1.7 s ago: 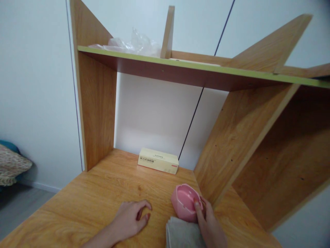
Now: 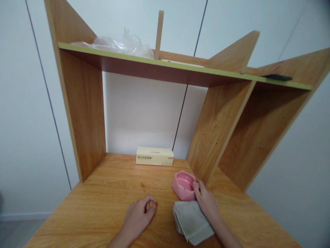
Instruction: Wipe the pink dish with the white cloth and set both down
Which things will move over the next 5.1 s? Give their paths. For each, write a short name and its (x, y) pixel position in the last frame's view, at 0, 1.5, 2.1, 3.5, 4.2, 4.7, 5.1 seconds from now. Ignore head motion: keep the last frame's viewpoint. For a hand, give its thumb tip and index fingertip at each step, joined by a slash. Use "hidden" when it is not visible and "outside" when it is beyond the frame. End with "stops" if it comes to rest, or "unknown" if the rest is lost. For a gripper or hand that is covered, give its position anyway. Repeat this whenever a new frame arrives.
left hand: (154, 204)/(156, 207) (150, 203)/(155, 204) (151, 207)/(156, 205) (149, 211)/(156, 207) (150, 213)/(156, 205) stops

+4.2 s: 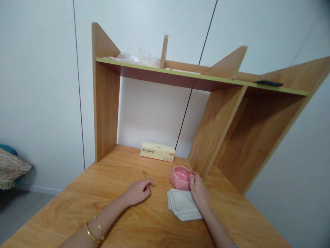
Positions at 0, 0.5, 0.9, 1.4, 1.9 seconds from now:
left hand: (148, 191)/(154, 187) (150, 189)/(154, 186) (150, 190)/(155, 185) (153, 196)/(158, 189) (153, 196)/(158, 191)

